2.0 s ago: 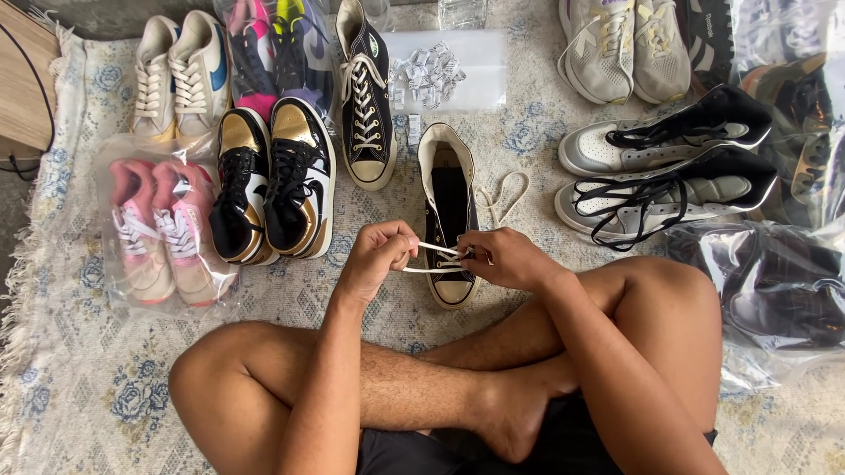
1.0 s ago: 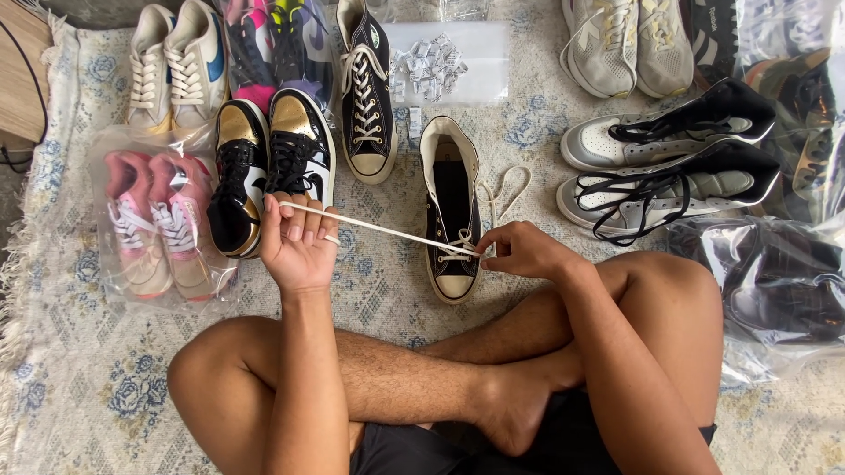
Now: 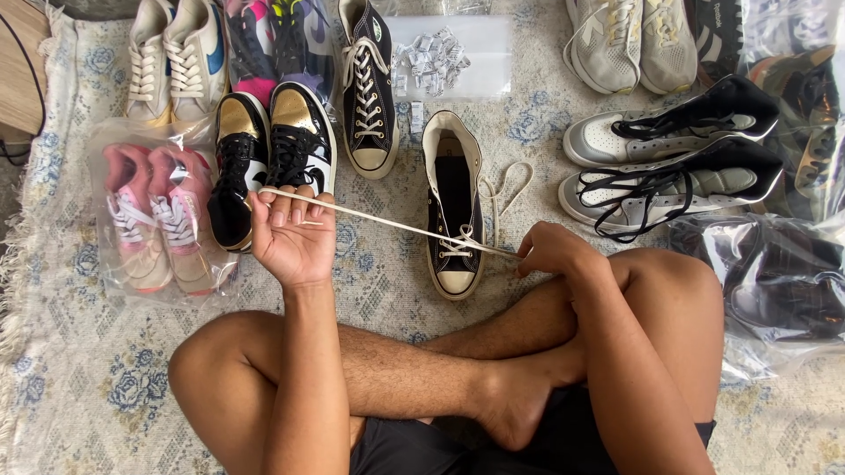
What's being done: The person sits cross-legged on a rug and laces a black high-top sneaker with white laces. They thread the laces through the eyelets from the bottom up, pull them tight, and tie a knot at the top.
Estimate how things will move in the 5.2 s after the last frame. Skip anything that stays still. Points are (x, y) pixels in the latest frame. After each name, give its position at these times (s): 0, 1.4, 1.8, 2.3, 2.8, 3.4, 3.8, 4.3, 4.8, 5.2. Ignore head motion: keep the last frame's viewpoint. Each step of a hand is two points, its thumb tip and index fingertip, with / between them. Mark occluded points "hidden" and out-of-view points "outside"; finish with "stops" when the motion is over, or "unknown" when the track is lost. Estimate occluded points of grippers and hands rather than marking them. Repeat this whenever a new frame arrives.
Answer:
white shoelace: (433, 235) (454, 241) (458, 241) (451, 236) (451, 232) (444, 239) (432, 232) (431, 250) (430, 256) (437, 256)
left hand: (250, 195)/(262, 196) (450, 244)/(461, 247) (447, 249)/(450, 216) (436, 223)/(447, 213) (360, 189)/(356, 181) (402, 197)/(400, 187) (401, 244)/(409, 234) (399, 246)/(404, 236) (418, 241)/(420, 236) (422, 245)/(422, 240)
right hand: (518, 276)/(521, 260) (466, 239)/(452, 225) (475, 236)/(477, 242) (464, 241)/(463, 246) (529, 246)/(534, 269) (468, 239)/(461, 230) (447, 227)/(445, 222) (447, 232)/(448, 231) (443, 239)/(444, 237) (441, 237)/(436, 235)

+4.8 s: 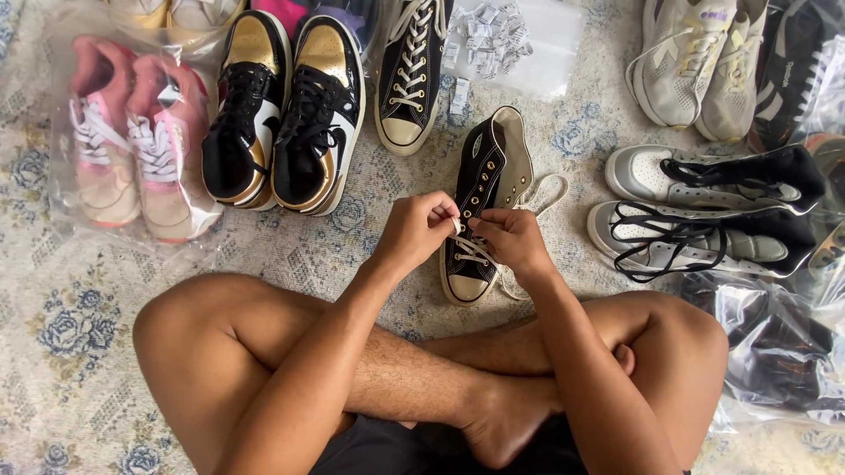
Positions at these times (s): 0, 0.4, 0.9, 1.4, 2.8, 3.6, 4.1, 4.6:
white shoelace: (465, 241) (468, 242) (464, 241) (468, 240) (492, 237) (467, 230) (474, 228) (491, 223)
left hand: (454, 223)/(458, 218) (454, 227)/(456, 221) (448, 226)/(456, 223) (468, 219)/(461, 224) (461, 219)/(462, 211) (271, 134)/(299, 107) (411, 199)/(411, 181) (458, 238)/(458, 233)
right hand: (477, 225)/(476, 222) (479, 223)/(471, 220) (472, 233)/(464, 223) (472, 232)/(468, 237) (533, 211)/(526, 214) (543, 204)/(537, 207) (547, 203)/(541, 205) (587, 186)/(577, 188)

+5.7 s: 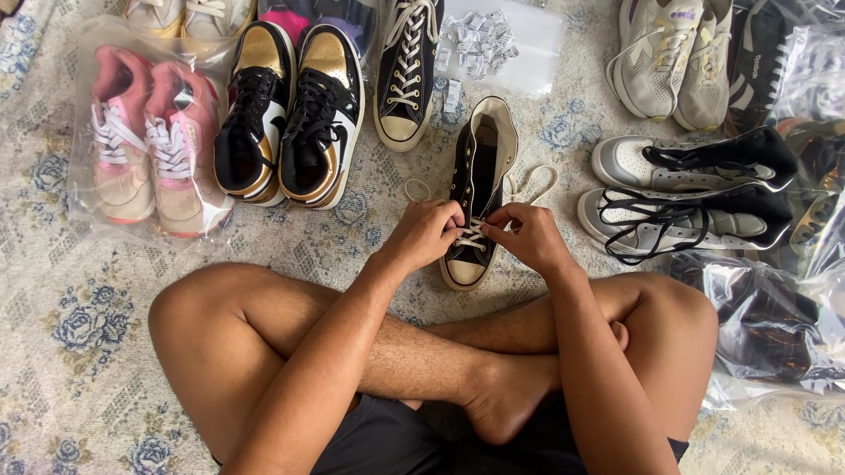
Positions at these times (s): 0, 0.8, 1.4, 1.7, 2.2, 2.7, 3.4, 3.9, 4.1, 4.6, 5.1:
white shoelace: (473, 231) (486, 214) (504, 216) (508, 216) (480, 229) (478, 228) (499, 213) (494, 225) (486, 227) stops
left hand: (457, 235)/(456, 228) (456, 222)/(456, 221) (462, 223)/(459, 222) (460, 216)/(455, 218) (461, 214)/(458, 216) (455, 216)/(465, 212) (460, 225)/(484, 199) (445, 216)/(466, 215) (442, 219)/(461, 214) (455, 226)/(467, 216) (453, 226)/(470, 210)
right hand: (488, 234)/(491, 224) (544, 193)/(544, 192) (622, 176)/(618, 184) (667, 180)/(660, 180) (494, 227)/(497, 223) (497, 232)/(501, 231) (573, 192)/(578, 199) (520, 209)/(518, 208) (500, 236)/(506, 227) (510, 231)/(509, 233) (497, 230)/(505, 239)

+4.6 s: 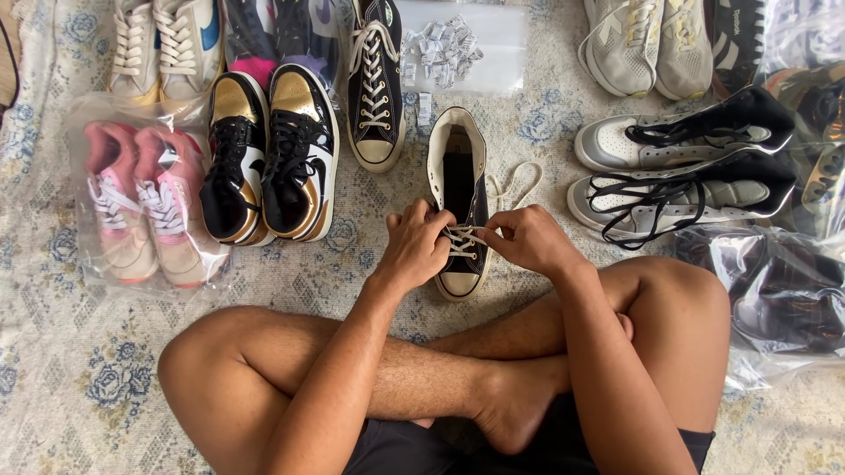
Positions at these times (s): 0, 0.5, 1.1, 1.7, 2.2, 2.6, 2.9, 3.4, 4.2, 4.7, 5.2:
white shoelace: (465, 237) (462, 235) (478, 208) (468, 142) (458, 98) (448, 88) (455, 84) (474, 101) (446, 219) (487, 184) (505, 164)
left hand: (438, 238)/(449, 226) (437, 238)/(452, 220) (435, 220)/(445, 179) (433, 221)/(438, 171) (444, 185)/(442, 149) (447, 184)/(469, 165) (443, 186)/(458, 193) (455, 221)/(463, 233) (452, 181)/(465, 185) (498, 108)/(509, 118) (519, 91)/(523, 97)
right hand: (486, 238)/(488, 239) (476, 237)/(487, 244) (524, 165)/(529, 200) outside outside outside outside outside (455, 201)/(439, 193) (481, 211)/(467, 224) (509, 188)/(493, 190)

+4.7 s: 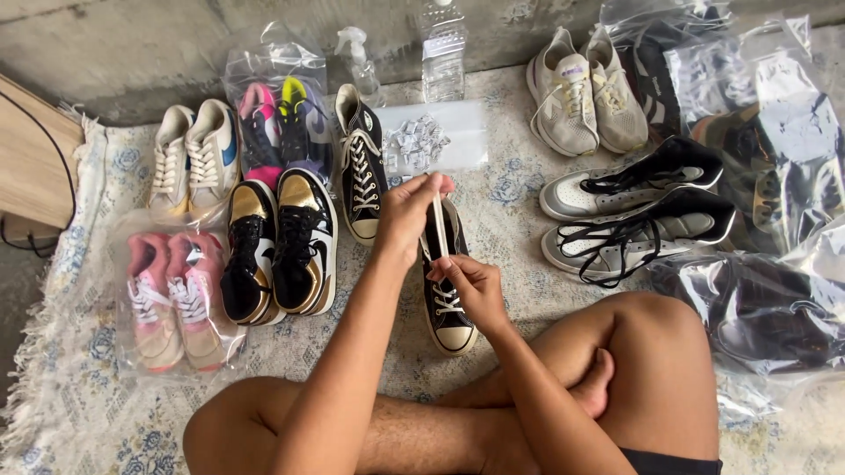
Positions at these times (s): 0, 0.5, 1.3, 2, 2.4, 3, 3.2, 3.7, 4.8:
white shoelace: (441, 237) (452, 220) (433, 233) (459, 283) (443, 272) (421, 264) (423, 265) (434, 271) (424, 176)
left hand: (436, 177)/(449, 184) (450, 163)/(457, 167) (416, 133)/(426, 136) (466, 236)/(474, 234) (438, 233)/(448, 230) (404, 212)/(412, 212) (400, 209)/(409, 208) (433, 215)/(441, 214) (404, 70)/(404, 68)
right hand: (442, 261)/(432, 275) (459, 238)/(447, 242) (459, 308)/(452, 309) (454, 257)/(457, 244) (446, 274)/(447, 278) (455, 313)/(441, 313) (457, 312)/(442, 313) (441, 272)/(438, 238) (445, 264)/(433, 273)

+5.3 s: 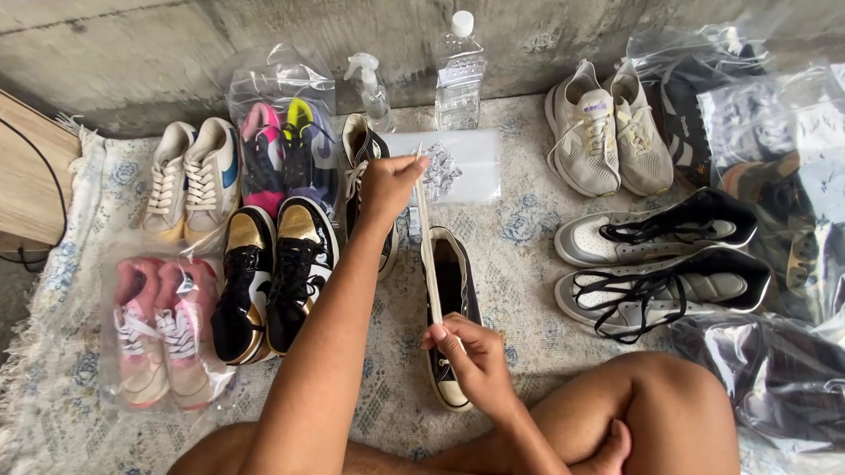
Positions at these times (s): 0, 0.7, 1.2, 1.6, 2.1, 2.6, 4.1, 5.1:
white shoelace: (429, 251) (432, 282) (439, 279) (421, 277) (423, 258) (426, 236) (431, 274) (440, 282)
left hand: (426, 164)/(418, 160) (440, 212)/(446, 210) (407, 244)/(410, 238) (433, 300)/(445, 290) (425, 295)/(444, 313) (431, 292)/(448, 306) (424, 207)/(434, 216) (431, 292)/(418, 277)
right hand: (436, 333)/(424, 347) (451, 338)/(437, 351) (448, 300)/(435, 313) (408, 228)/(395, 243) (417, 198)/(407, 210) (420, 156)/(410, 167) (463, 273)/(458, 266) (449, 291)/(467, 270)

